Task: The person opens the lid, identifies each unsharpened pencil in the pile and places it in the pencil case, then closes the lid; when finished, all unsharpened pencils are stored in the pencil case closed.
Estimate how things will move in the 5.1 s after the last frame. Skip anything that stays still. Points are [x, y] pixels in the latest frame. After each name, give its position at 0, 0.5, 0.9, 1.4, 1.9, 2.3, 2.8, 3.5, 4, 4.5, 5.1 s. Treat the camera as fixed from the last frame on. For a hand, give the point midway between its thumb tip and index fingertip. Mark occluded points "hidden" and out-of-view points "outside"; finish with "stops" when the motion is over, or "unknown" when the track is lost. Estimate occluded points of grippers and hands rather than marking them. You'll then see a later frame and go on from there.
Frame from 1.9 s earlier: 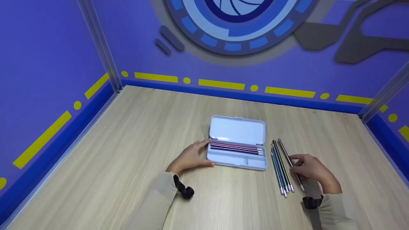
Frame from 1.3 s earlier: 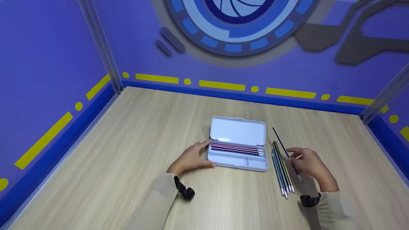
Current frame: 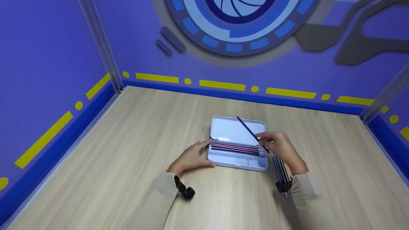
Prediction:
dark red striped pencil: [253, 135] [243, 139] [239, 145] [236, 149] stops
right hand: [260, 142] [250, 145] [247, 150] [246, 152] [248, 153] [258, 151] [274, 151] [286, 163] [287, 168] stops

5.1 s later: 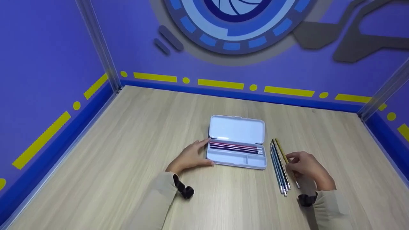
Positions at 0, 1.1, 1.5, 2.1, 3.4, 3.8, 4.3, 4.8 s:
yellow striped pencil: [288, 163] [276, 144] [264, 136] [249, 134] [235, 151] stops
right hand: [288, 165] [278, 146] [268, 142] [254, 140] [244, 151] [252, 151] [269, 151] [280, 157]

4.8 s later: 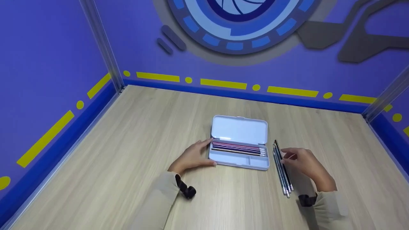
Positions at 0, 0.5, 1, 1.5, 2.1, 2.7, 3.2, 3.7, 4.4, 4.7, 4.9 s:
dark green striped pencil: [284, 165] [284, 165] [287, 164] [290, 162] [280, 145] [256, 140] [243, 142] [238, 145] [239, 150] stops
right hand: [283, 158] [285, 164] [288, 164] [289, 163] [283, 149] [262, 146] [249, 148] [246, 149] [249, 142] [251, 133] [252, 129]

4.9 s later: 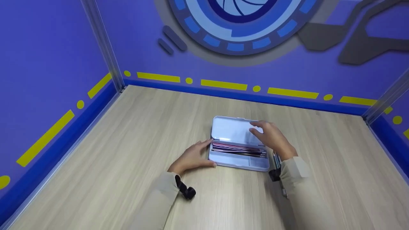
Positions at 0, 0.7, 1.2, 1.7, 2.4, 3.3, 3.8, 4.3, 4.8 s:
white hinged pencil case: [240, 144] [239, 143] [239, 144] [240, 144] [240, 150] [239, 154] stops
right hand: [251, 130] [244, 125] [245, 125] [248, 128] [249, 137] [247, 150] [243, 161] [244, 163] [243, 165]

